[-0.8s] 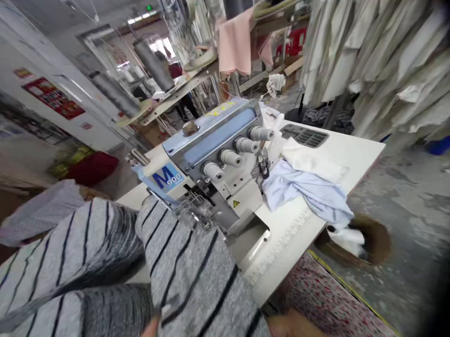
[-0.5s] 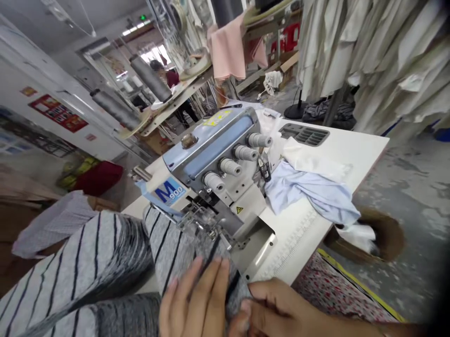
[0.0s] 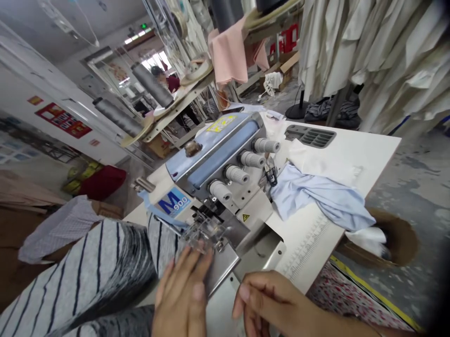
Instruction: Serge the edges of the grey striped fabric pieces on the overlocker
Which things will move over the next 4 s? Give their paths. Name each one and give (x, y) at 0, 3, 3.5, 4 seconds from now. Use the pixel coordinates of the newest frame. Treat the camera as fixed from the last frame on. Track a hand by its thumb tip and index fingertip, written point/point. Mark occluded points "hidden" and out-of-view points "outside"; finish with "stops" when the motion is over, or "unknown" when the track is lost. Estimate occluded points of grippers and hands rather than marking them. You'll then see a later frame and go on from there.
grey striped fabric piece: (74, 276) (74, 276) (86, 270) (103, 283)
left hand: (194, 279)/(208, 249) outside (62, 278)/(64, 278) (102, 265)/(111, 263)

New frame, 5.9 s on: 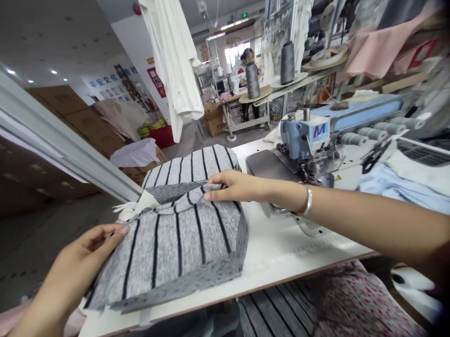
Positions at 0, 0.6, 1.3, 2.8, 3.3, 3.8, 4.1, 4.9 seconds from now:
grey striped fabric piece: (176, 234) (185, 233) (173, 233) (285, 184) (307, 179) (316, 174) (325, 175) (321, 177)
right hand: (206, 201)/(209, 199) (212, 213)/(204, 201) (229, 245)/(220, 251) (307, 237)/(310, 244) (331, 239)/(320, 234) unknown

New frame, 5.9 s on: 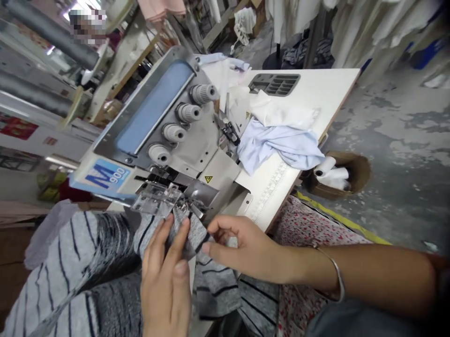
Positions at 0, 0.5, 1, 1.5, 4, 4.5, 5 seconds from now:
grey striped fabric piece: (197, 253) (192, 252) (200, 249) (197, 254) hidden (176, 238) (194, 245)
left hand: (181, 261)/(187, 223) (169, 253)/(170, 224) (276, 299)/(259, 278) (277, 321)/(280, 322) unknown
right hand: (196, 263)/(211, 249) (200, 255)/(223, 254) (258, 249)/(242, 285) (279, 286)/(285, 313) unknown

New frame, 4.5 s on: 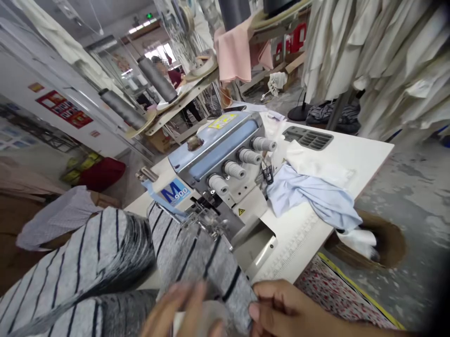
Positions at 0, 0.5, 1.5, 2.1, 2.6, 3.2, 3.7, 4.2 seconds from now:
grey striped fabric piece: (197, 262) (220, 269) (282, 287) outside outside outside hidden hidden
grey striped fabric piece: (70, 257) (70, 257) (70, 257) (70, 257) (70, 257) (70, 257) (70, 257) (90, 252)
right hand: (249, 308)/(256, 326) (232, 264)/(230, 284) (261, 318)/(251, 300) outside outside outside unknown

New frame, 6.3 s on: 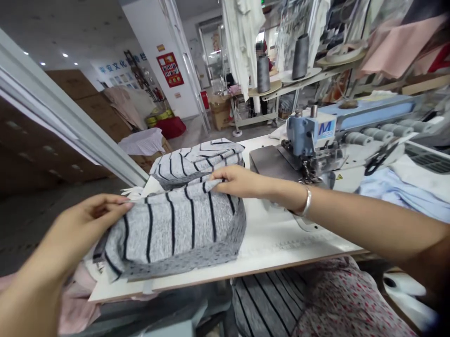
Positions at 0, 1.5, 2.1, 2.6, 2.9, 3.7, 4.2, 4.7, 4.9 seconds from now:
grey striped fabric piece: (172, 223) (166, 219) (169, 217) (167, 215) (168, 218) (153, 129) (273, 205) (263, 194) (266, 187)
left hand: (133, 204)/(125, 203) (209, 253)/(217, 239) (204, 235)/(205, 245) stops
right hand: (212, 189)/(210, 193) (221, 232)/(222, 236) (225, 238)/(220, 238) (225, 252)/(229, 249) (225, 244)/(223, 225) (228, 145)/(230, 145) (317, 225)/(311, 222) (323, 230)/(324, 230) (326, 224)/(307, 214)

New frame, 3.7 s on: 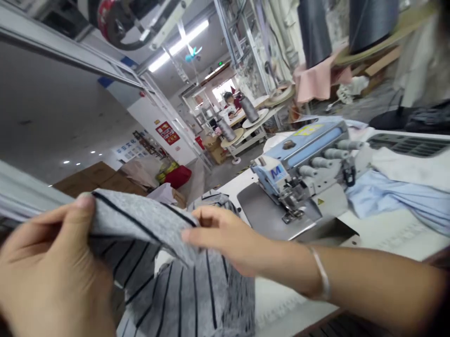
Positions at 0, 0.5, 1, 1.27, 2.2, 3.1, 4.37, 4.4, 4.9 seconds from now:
grey striped fabric piece: (137, 239) (284, 243) (273, 231) (274, 224) (283, 220) (314, 242) (308, 253) (306, 254) (300, 247)
right hand: (181, 249)/(192, 236) (315, 271)/(310, 266) (325, 275)/(328, 273) (323, 269)/(305, 257) (308, 240)/(306, 245) (326, 251)/(320, 254) (364, 257)/(344, 305) (366, 260)/(343, 307) (345, 264)/(308, 290)

